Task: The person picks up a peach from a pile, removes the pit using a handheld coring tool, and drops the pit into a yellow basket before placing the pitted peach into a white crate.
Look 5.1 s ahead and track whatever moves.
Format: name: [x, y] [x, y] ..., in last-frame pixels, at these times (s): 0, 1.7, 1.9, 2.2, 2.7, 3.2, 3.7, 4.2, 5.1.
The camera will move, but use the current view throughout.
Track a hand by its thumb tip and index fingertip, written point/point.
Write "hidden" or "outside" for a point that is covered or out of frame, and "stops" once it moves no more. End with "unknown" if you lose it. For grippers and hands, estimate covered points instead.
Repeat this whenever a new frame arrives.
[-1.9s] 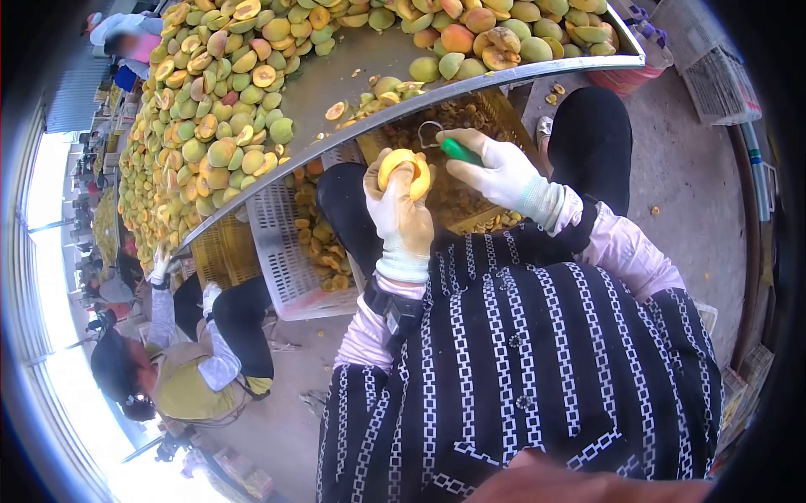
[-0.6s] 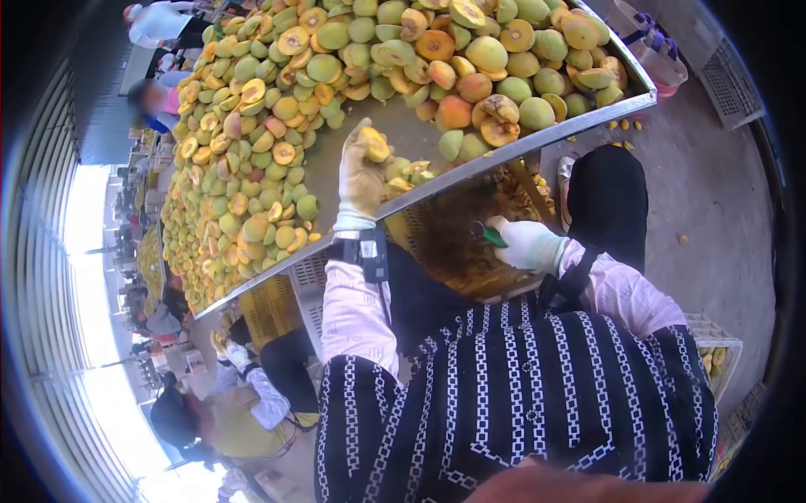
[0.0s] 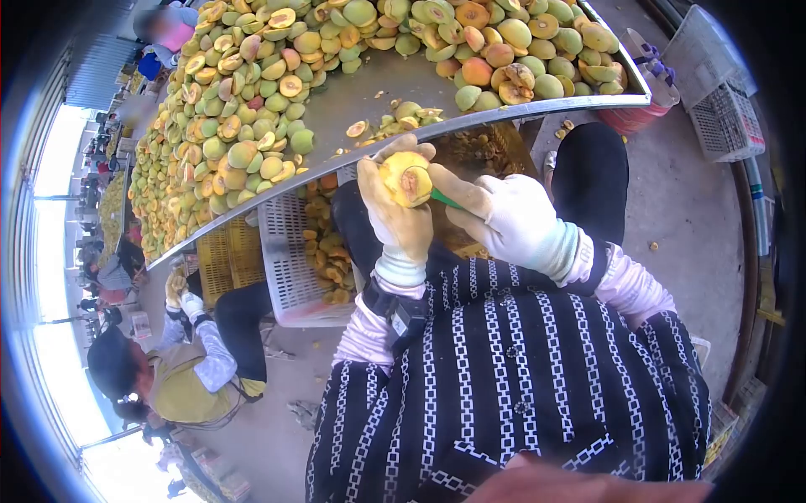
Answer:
green-handled coring tool: [441, 196] [449, 202] [485, 180] [474, 167] [485, 181] [465, 192] [491, 186] hidden hidden
yellow peach half: [405, 179] [406, 164] [395, 163] [430, 182] [428, 198] [430, 211] hidden hidden hidden
orange peach half with red blush: [476, 70] [476, 70] [476, 70] [476, 70] [476, 70] [476, 70] [476, 70] [489, 57] [373, 110]
left hand: [391, 164]/[400, 149] [369, 153]/[401, 143] [367, 156]/[385, 142] [435, 178]/[425, 152] [435, 196]/[420, 168] [432, 208]/[421, 182] [306, 218]/[273, 204] [480, 70]/[463, 55] [338, 109]/[368, 81]
right hand: [457, 218]/[437, 178] [453, 202]/[434, 187] [487, 195]/[484, 158] [479, 179]/[467, 144] [496, 194]/[474, 154] [487, 201]/[464, 168] [504, 198]/[493, 185] [510, 154]/[497, 144] [460, 230]/[413, 183]

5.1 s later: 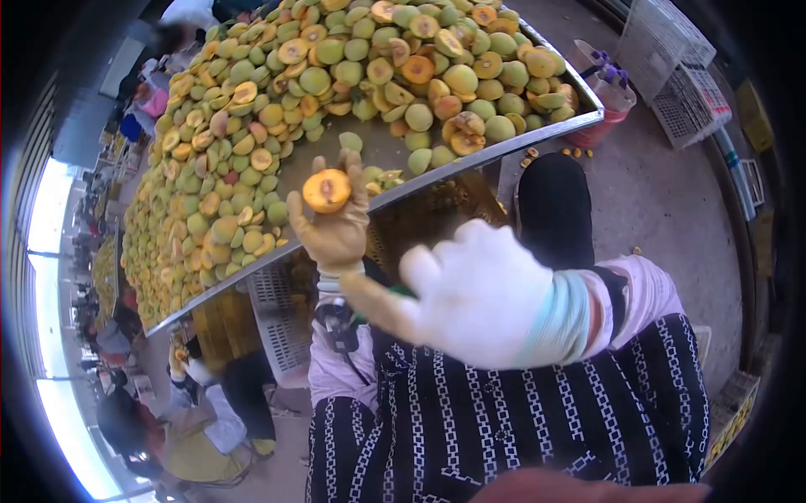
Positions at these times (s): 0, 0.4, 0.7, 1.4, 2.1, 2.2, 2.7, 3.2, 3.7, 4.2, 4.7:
green-handled coring tool: hidden [404, 266] [383, 263] [374, 279] [388, 289] [391, 288] [399, 277] [445, 242] [428, 239] [444, 218] [419, 219]
orange peach half with red blush: [326, 191] [365, 250] [371, 262] [370, 268] [366, 263] [374, 265] [374, 248] [359, 236] [392, 257] [385, 253] [403, 244]
left hand: [294, 193]/[319, 160] [324, 247]/[349, 215] [327, 256]/[358, 223] [326, 251]/[366, 237] [328, 254]/[360, 239] [340, 245]/[372, 239] [333, 243]/[365, 225] [331, 235]/[350, 220] [393, 255]/[389, 236] [371, 252]/[376, 233] [407, 249]/[395, 225]
right hand: [412, 313]/[359, 278] [424, 281]/[392, 241] [420, 288]/[385, 251] [418, 307]/[376, 273] [395, 311]/[371, 278] [401, 307]/[380, 280] [408, 279]/[382, 264] [452, 268]/[433, 229] [447, 252]/[417, 224] [444, 240]/[437, 214] [414, 241]/[418, 224]

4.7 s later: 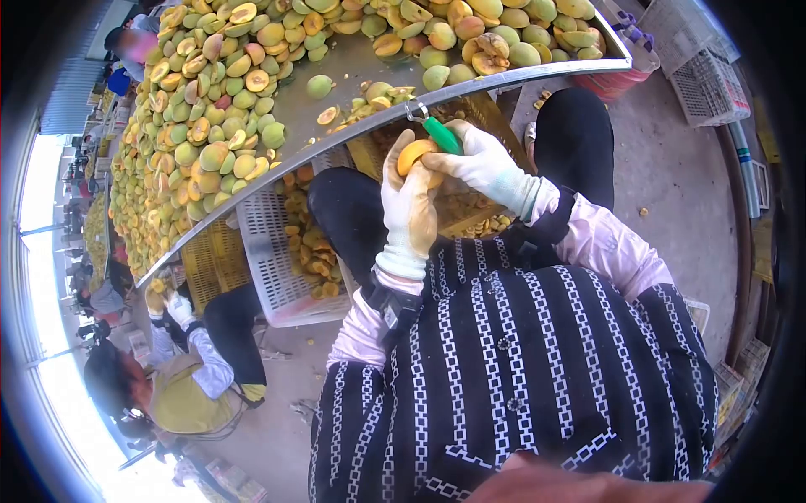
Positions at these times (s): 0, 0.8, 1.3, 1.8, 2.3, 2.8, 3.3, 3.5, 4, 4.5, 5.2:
green-handled coring tool: [438, 132] [460, 145] [470, 164] [446, 160] [404, 155] [408, 179] [403, 202] [400, 198] [404, 202] [429, 126] [441, 143]
orange peach half with red blush: [418, 158] [342, 200] hidden hidden hidden hidden hidden hidden hidden hidden hidden
yellow-orange peach half: [388, 45] [388, 45] [388, 45] [352, 44] [345, 142] [352, 171] [365, 178] [365, 180] [360, 176] [378, 149] [404, 163]
left hand: [423, 163]/[409, 137] [339, 202]/[335, 177] [353, 55]/[345, 46] [358, 41]/[358, 42] [307, 139]/[344, 109] [339, 161]/[356, 137] [330, 168]/[370, 145] [328, 163]/[378, 147] [328, 168]/[367, 142] [378, 152]/[364, 127] [407, 159]/[400, 145]
right hand: [432, 154]/[435, 138] [471, 159]/[467, 143] [479, 173]/[484, 166] [482, 164]/[474, 155] [427, 176]/[393, 138] [426, 203]/[373, 168] [414, 222]/[383, 180] [410, 225]/[385, 185] [419, 212]/[387, 199] [415, 155]/[422, 144] [454, 155]/[431, 119]

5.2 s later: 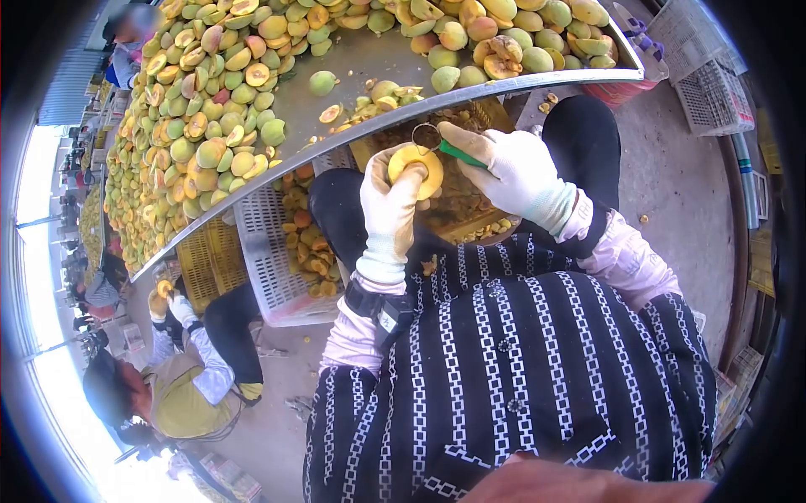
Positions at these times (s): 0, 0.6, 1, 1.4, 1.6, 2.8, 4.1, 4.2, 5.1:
green-handled coring tool: [455, 151] [471, 163] [480, 157] [428, 150] [415, 158] [410, 198] [418, 185] [421, 187] [454, 141]
green peach half: [322, 83] [322, 83] [322, 79] [306, 123] [344, 149] [357, 192] [393, 168] [396, 164] [391, 141]
left hand: [419, 166]/[410, 150] [271, 156]/[242, 152] [326, 74]/[312, 68] [280, 121]/[306, 93] [305, 143]/[340, 110] [308, 194]/[323, 158] [339, 144]/[383, 127] [340, 141]/[380, 125] [344, 144]/[372, 117]
right hand: [467, 164]/[445, 126] [480, 173]/[468, 152] [489, 166]/[480, 150] [447, 168]/[423, 136] [440, 177]/[405, 136] [430, 238]/[374, 189] [442, 208]/[443, 186] [438, 212]/[439, 186] [451, 165]/[451, 126]

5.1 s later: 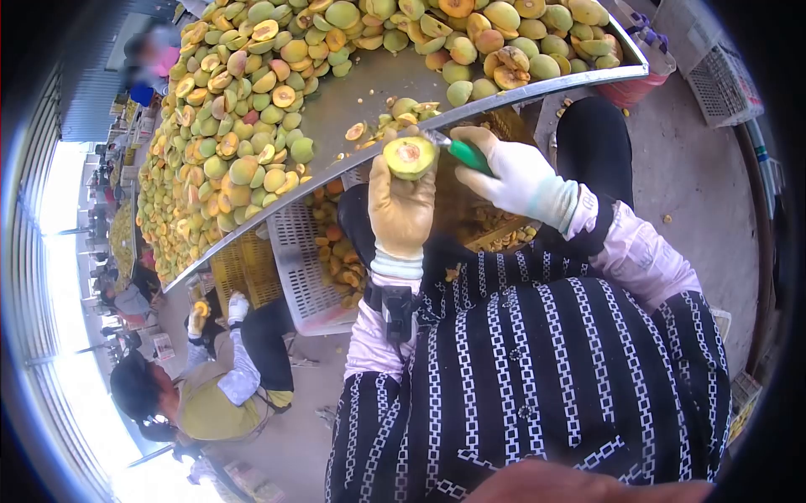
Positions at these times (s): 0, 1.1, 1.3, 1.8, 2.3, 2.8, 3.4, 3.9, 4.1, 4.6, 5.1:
green-handled coring tool: [465, 153] [447, 194] [442, 201] [432, 189] [447, 125] [457, 136] [452, 184] [437, 187] [442, 187] [440, 189] [441, 199]
green peach half: [409, 156] [420, 191] [413, 192] [401, 176] [424, 151] [444, 164] [410, 183] [414, 188] [408, 188] [411, 190] [408, 199]
left hand: [368, 161]/[390, 136] [374, 181]/[412, 155] [363, 182]/[403, 155] [353, 168]/[386, 147] [400, 165]/[402, 122] [404, 166]/[439, 134] [369, 172]/[402, 148] [368, 180]/[403, 157] [363, 180]/[398, 156] [365, 185]/[399, 165] [367, 173]/[406, 164]
right hand: [464, 176]/[461, 139] [472, 211]/[457, 181] [460, 224]/[456, 198] [439, 209]/[436, 188] [425, 151]/[427, 126] [451, 161]/[439, 127] [468, 199]/[452, 162] [464, 195]/[453, 172] [460, 196]/[452, 173] [463, 202]/[456, 183] [454, 214]/[453, 191]

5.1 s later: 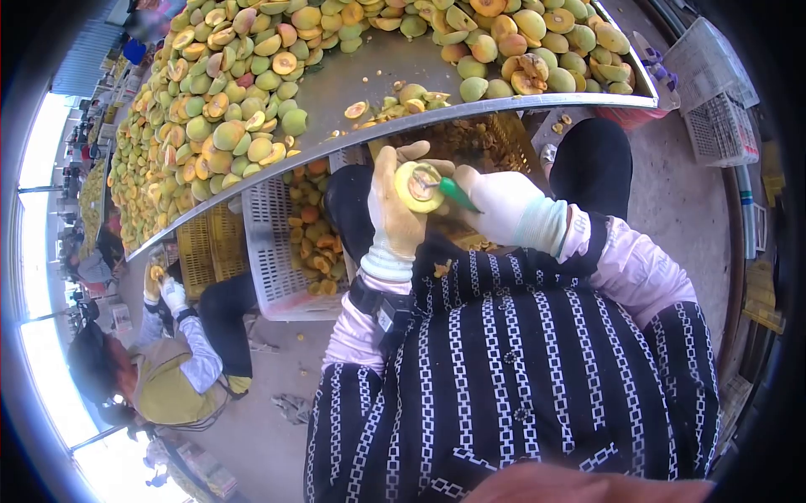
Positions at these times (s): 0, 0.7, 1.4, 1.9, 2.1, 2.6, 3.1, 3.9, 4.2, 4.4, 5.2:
green-handled coring tool: [452, 191] [464, 175] [452, 189] [455, 203] [457, 207] [457, 205] [480, 137] [484, 145] [485, 146] [508, 125] [477, 174]
green peach half: [419, 186] [406, 175] [422, 186] [422, 188] [428, 192] [428, 194] [428, 176] [460, 166] [442, 163] [432, 156] [430, 168]
left hand: [380, 151]/[422, 148] [366, 160]/[413, 140] [379, 163]/[432, 159] [388, 151]/[431, 163] [393, 155]/[435, 167] [404, 156]/[450, 178] [391, 166]/[418, 132] [443, 149]/[456, 139] [456, 154]/[432, 133] [402, 135]/[448, 128] [377, 143]/[441, 136]
right hand: [464, 209]/[466, 185] [473, 194]/[457, 149] [481, 200]/[477, 181] [469, 226]/[469, 200] [466, 230]/[467, 206] [480, 229]/[472, 208] [457, 160]/[451, 144] [467, 161]/[455, 155] [462, 165]/[453, 153] [484, 142]/[486, 131] [488, 192]/[466, 141]

